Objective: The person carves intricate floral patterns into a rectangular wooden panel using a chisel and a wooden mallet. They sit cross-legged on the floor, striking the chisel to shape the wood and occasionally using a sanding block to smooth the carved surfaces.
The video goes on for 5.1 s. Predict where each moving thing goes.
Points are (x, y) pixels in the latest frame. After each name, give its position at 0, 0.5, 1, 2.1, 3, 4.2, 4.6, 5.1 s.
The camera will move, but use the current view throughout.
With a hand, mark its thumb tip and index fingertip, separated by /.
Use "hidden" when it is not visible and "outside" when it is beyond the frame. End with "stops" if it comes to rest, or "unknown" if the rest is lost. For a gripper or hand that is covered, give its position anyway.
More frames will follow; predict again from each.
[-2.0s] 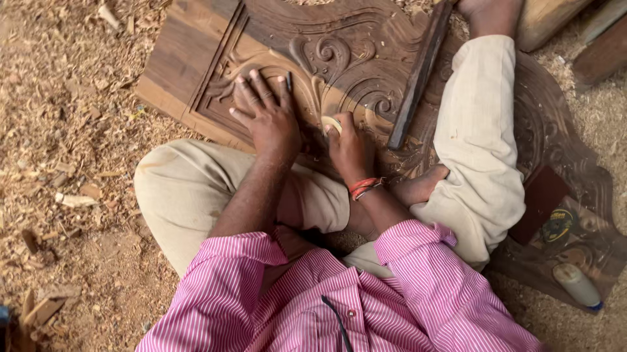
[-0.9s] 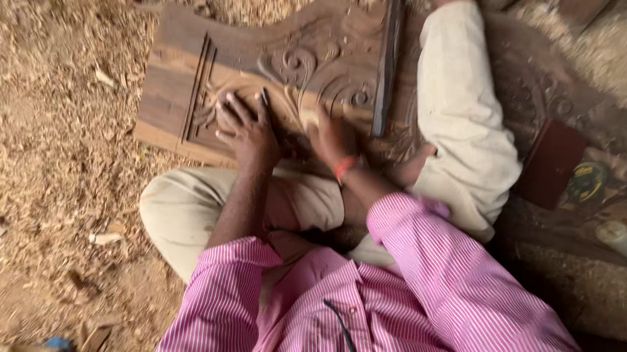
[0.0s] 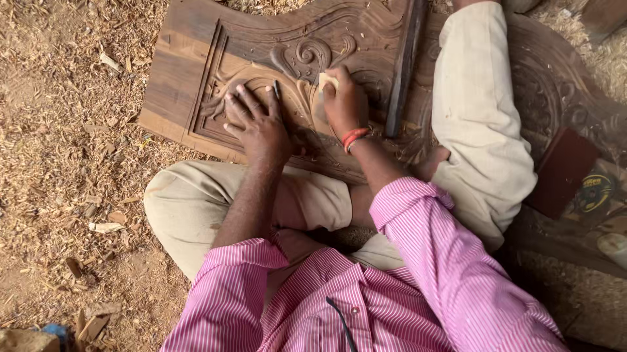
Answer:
small tan sandpaper piece: (327, 82) (327, 83) (339, 63) (318, 100) (319, 83) hidden hidden (340, 61)
left hand: (290, 136)/(267, 84) (291, 134)/(261, 80) (285, 129)/(261, 84) (279, 125)/(263, 84) (277, 129)/(263, 87) (279, 127)/(265, 86) (278, 126)/(268, 88) (277, 133)/(268, 89)
right hand: (324, 89)/(326, 77) (330, 78)/(339, 71) (332, 71)/(340, 62) (321, 95)/(319, 87) (335, 79)/(320, 75) (335, 68)/(329, 67) (339, 68)/(331, 63) (356, 64)/(342, 57)

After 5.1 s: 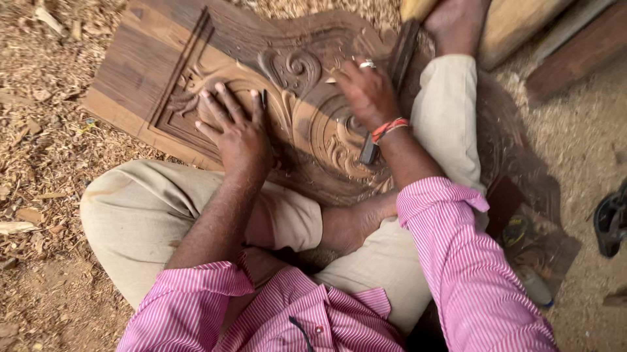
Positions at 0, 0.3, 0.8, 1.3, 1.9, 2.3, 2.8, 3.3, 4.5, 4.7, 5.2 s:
small tan sandpaper piece: (333, 79) (337, 79) (347, 86) (367, 94) (333, 78) (362, 85) (330, 97) hidden (345, 82) (357, 77) (341, 80)
left hand: (254, 136)/(254, 88) (256, 129)/(256, 84) (266, 132)/(258, 85) (265, 135)/(257, 84) (267, 136)/(255, 84) (261, 133)/(257, 85) (258, 130)/(257, 86) (270, 138)/(257, 86) (264, 133)/(258, 86) (270, 139)/(257, 87) (271, 141)/(257, 87)
right hand: (348, 86)/(336, 75) (357, 88)/(347, 76) (357, 104)/(353, 81) (347, 104)/(363, 85) (320, 103)/(340, 74) (338, 103)/(358, 74) (326, 112)/(337, 82) (334, 101)/(342, 67) (351, 90)/(348, 76) (352, 94)/(349, 79) (345, 87)/(340, 79)

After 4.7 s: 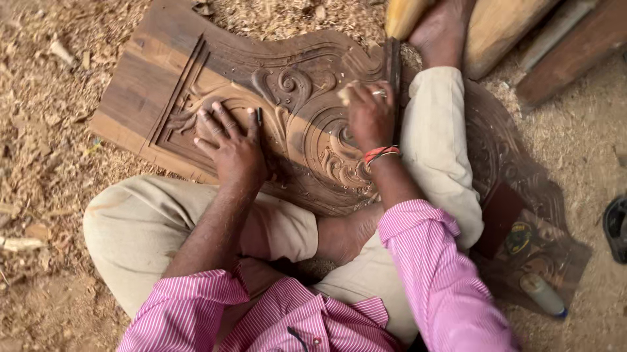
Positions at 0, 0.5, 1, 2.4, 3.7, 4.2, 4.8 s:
small tan sandpaper piece: (347, 95) (332, 98) (309, 111) (292, 120) (296, 119) (339, 174) (339, 174)
left hand: (267, 155)/(254, 107) (268, 157)/(253, 107) (266, 153)/(255, 108) (253, 149)/(248, 109) (259, 149)/(250, 103) (263, 144)/(246, 116) (251, 128)/(244, 130)
right hand: (343, 111)/(339, 97) (336, 104)/(331, 97) (319, 118)/(314, 104) (304, 138)/(294, 123) (292, 168)/(283, 139) (364, 150)/(366, 141) (364, 135)/(389, 118)

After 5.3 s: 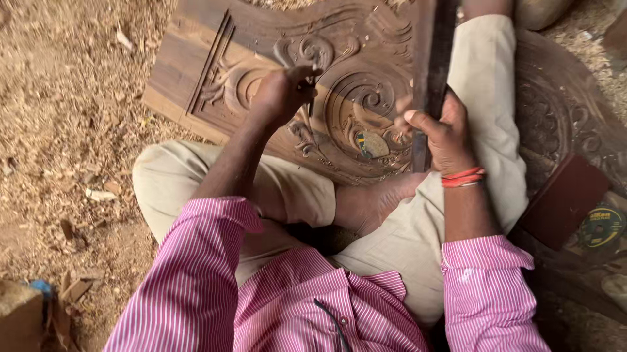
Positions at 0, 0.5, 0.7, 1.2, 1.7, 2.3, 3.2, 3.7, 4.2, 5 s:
thin metal chisel: (312, 91) (319, 73) (318, 80) (321, 75) (320, 76) (320, 79) (321, 84) (320, 83) (320, 82) (320, 77)
long dark wooden mallet stick: (431, 73) (409, 57) (365, 58) (389, 54) (390, 48) (391, 56) (356, 54) (386, 57) (389, 55) (436, 46)
left hand: (313, 89)/(318, 72) (317, 87)/(314, 77) (320, 92)/(318, 78) (317, 88)/(316, 80) (319, 89)/(316, 82) (317, 88)/(315, 85) (317, 93)/(316, 87) (314, 92)/(316, 87) (314, 91)/(315, 88) (311, 70)/(312, 64)
right hand: (409, 115)/(415, 94) (394, 79)/(412, 37) (379, 84)/(386, 36) (381, 71)/(389, 41) (373, 65)/(380, 33) (386, 70)/(402, 60) (381, 78)/(378, 38) (384, 75)/(390, 39) (381, 72)/(382, 42) (418, 49)/(427, 25)

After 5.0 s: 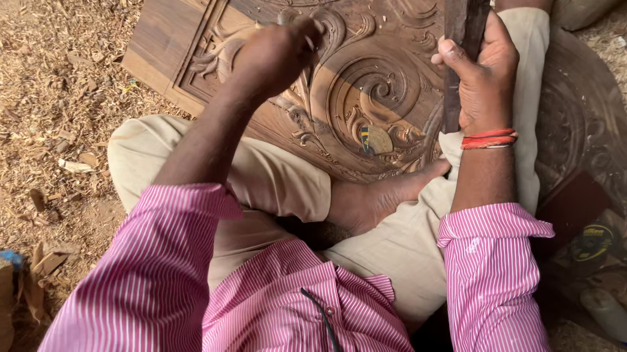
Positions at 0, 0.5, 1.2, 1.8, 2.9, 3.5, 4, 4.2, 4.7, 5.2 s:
small tan sandpaper piece: (375, 139) (375, 139) (375, 139) (375, 139) (375, 139) (375, 139) (366, 140) (345, 122) (296, 72) (300, 88)
thin metal chisel: (322, 61) (324, 58) (325, 53) (327, 52) hidden (246, 83) (246, 74) (249, 67) (234, 59) (237, 63)
long dark wooden mallet stick: (462, 44) (460, 36) (431, 37) (434, 35) (449, 77) (411, 52) (408, 43) stops
left hand: (311, 51)/(313, 43) (329, 46)/(327, 42) (327, 48)/(331, 45) (316, 50)/(316, 53) (328, 57)/(328, 50) (266, 84)/(246, 86) (250, 77)/(213, 54) (252, 82)/(238, 87) (264, 77)/(239, 95) (265, 85)/(249, 94)
right hand: (440, 44)/(454, 15) (436, 31)/(453, 0) (403, 40)/(420, 14) (403, 36)/(409, 30) (425, 46)/(431, 41) (401, 74)/(424, 64) (366, 140)/(377, 122) (339, 123)/(352, 110) (299, 79)/(308, 68) (299, 91)/(314, 81)

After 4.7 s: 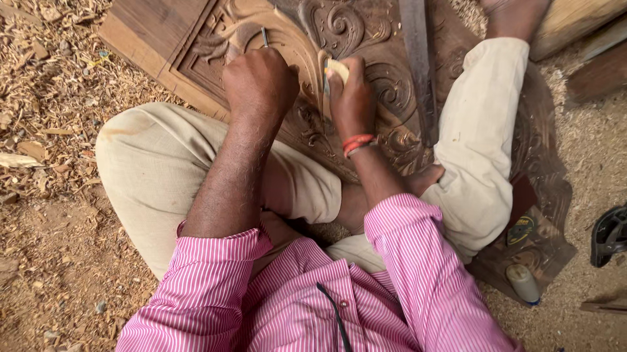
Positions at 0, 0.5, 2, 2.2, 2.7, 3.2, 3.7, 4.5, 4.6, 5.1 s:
small tan sandpaper piece: (335, 72) (337, 88) (339, 109) (345, 68) (341, 96) (353, 86) (369, 71) (356, 95) (356, 110) (360, 123)
thin metal chisel: (265, 43) (269, 48) (272, 28) stops
left hand: (296, 69)/(265, 82) (298, 78)/(276, 83) (313, 100)/(306, 37) (313, 106)/(313, 40) (312, 110)/(306, 35) (314, 114)/(311, 34) (314, 107)/(312, 36) (318, 99)/(311, 34) (317, 98)/(311, 34) (313, 96)/(305, 33)
right hand: (332, 79)/(342, 70) (332, 91)/(346, 84) (335, 111)/(348, 100) (340, 70)/(353, 63) (334, 97)/(347, 82) (352, 88)/(359, 83) (363, 75)/(371, 70) (352, 101)/(363, 95) (351, 116)/(362, 108) (356, 127)/(363, 115)

